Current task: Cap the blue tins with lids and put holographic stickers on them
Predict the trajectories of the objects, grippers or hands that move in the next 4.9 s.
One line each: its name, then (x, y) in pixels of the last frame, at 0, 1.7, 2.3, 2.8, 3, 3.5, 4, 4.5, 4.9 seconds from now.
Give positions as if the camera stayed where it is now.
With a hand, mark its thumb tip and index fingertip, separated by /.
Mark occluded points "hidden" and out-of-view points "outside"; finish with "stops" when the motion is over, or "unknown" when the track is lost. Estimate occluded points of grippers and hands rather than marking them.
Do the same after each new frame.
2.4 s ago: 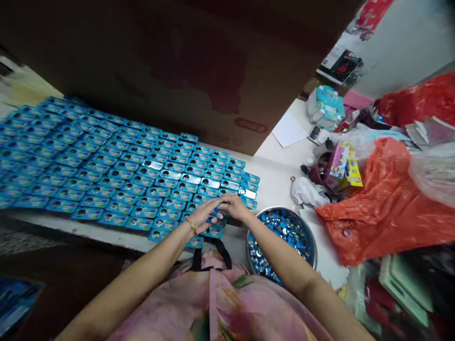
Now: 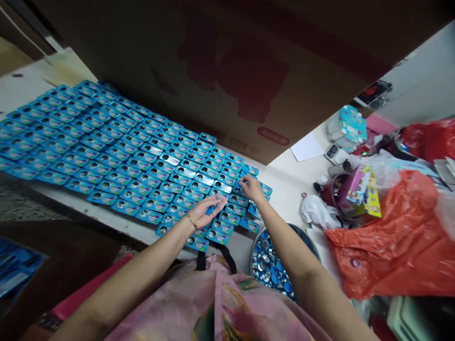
round blue lid: hidden (205, 212) (237, 192) (240, 192) hidden hidden hidden hidden hidden
handful of blue and silver lids: hidden hidden hidden hidden hidden (284, 258) (253, 263) (193, 242) (158, 234)
left hand: (220, 202)/(222, 196) (207, 198)/(216, 195) (196, 204)/(206, 204) (203, 223)/(209, 220) (207, 229)/(212, 225) (248, 248)/(251, 247) (258, 244)/(264, 257) (203, 229)/(205, 230) (170, 223)/(169, 227)
right hand: (239, 184)/(237, 183) (239, 189)/(240, 178) (237, 197)/(236, 195) (238, 196)/(242, 190) (276, 234)/(280, 226) (284, 259)/(281, 253) (253, 268)/(249, 260) (230, 234)/(229, 224) (222, 245)/(227, 233)

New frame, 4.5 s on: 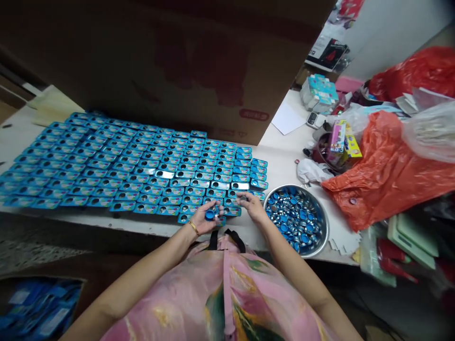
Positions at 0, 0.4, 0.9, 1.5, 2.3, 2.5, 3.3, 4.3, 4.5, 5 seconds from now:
handful of blue and silver lids: (211, 214) (181, 215) (183, 211) (195, 203) (189, 200) (189, 199) (193, 206) (188, 210) (186, 211) (188, 214)
left hand: (216, 202)/(218, 203) (187, 204)/(187, 207) (190, 202)/(190, 203) (201, 190)/(201, 193) (193, 193)/(198, 192) (193, 191)/(198, 190) (197, 197)/(200, 198) (192, 203)/(200, 202) (190, 203)/(199, 201) (193, 203)/(199, 205)
right hand: (240, 200)/(236, 194) (236, 211)/(238, 203) (238, 184)/(238, 181) (203, 193)/(202, 186) (232, 193)/(236, 186) unknown

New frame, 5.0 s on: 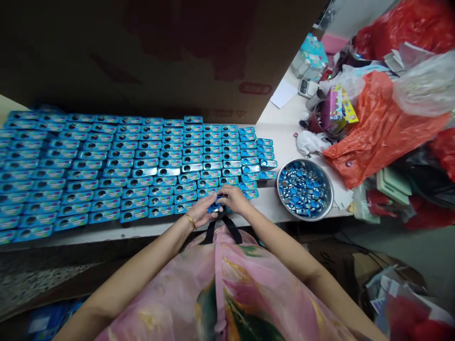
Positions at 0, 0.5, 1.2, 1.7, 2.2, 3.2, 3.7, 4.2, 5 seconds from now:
handful of blue and silver lids: (215, 207) (205, 208) (206, 211) (206, 211) (200, 206) (209, 204) (195, 203) (195, 205) (190, 204)
left hand: (217, 195)/(222, 196) (207, 198)/(210, 198) (207, 202)/(210, 202) (209, 204)/(213, 202) (200, 201)/(204, 197) (211, 200)/(211, 196) (198, 195)/(200, 194) (199, 197)/(201, 196) (192, 195)/(195, 192)
right hand: (220, 198)/(218, 194) (226, 198)/(226, 196) (233, 207)/(232, 196) (224, 197)/(224, 197) (225, 199)/(223, 189) (215, 194)/(217, 198) (224, 191)/(225, 189) (219, 190)/(221, 181) (226, 177)/(225, 175)

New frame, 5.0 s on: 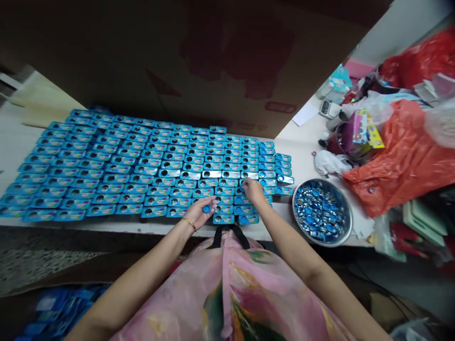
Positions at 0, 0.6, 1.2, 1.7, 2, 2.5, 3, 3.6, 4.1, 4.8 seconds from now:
handful of blue and silver lids: (208, 208) (217, 203) hidden hidden hidden hidden hidden hidden hidden hidden
handful of blue and silver lids: hidden hidden hidden hidden hidden (313, 196) (238, 193) (227, 193) (223, 195) (229, 191)
left hand: (211, 201)/(214, 197) (212, 188)/(222, 190) (210, 189)/(216, 189) (211, 191)/(216, 191) (220, 191)/(224, 193) (255, 186)/(264, 190) (238, 182)/(241, 184) (229, 183)/(232, 182) (226, 183)/(226, 184) (234, 180)/(231, 183)
right hand: (244, 186)/(243, 184) (231, 191)/(232, 185) (244, 181)/(245, 174) (302, 204)/(317, 204) (303, 211)/(313, 208) (301, 193)/(299, 190) (238, 193)/(236, 189) (249, 172)/(247, 170) (247, 171)/(246, 167) (246, 174)/(243, 168)

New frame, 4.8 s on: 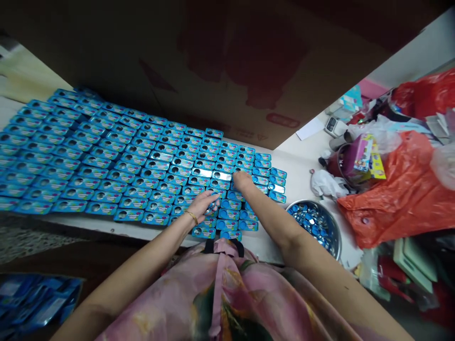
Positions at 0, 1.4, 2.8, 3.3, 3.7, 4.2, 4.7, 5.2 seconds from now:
handful of blue and silver lids: (213, 207) (208, 197) (217, 195) (214, 195) (215, 203) (213, 216) (210, 206) (209, 188)
left hand: (219, 196)/(217, 197) (207, 184)/(210, 187) (223, 191)/(227, 183) (217, 189)/(218, 185) (221, 197)/(221, 192) (219, 211)/(219, 205) (216, 200)/(217, 195) (211, 180)/(211, 180)
right hand: (236, 187)/(235, 180) (228, 181)/(229, 176) (233, 173)/(230, 171) (240, 161)/(242, 155) unknown

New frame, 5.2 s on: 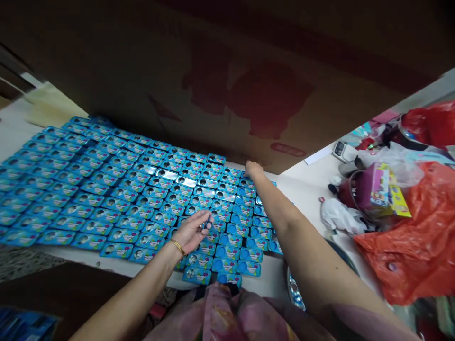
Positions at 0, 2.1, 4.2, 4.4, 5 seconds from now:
handful of blue and silver lids: (206, 225) (188, 212) hidden hidden hidden
left hand: (209, 216)/(210, 214) (195, 209)/(200, 195) unknown
right hand: (245, 177)/(245, 169) (196, 210)/(191, 203) (220, 189)/(224, 182) (221, 190)/(224, 180) (299, 262)/(321, 263)

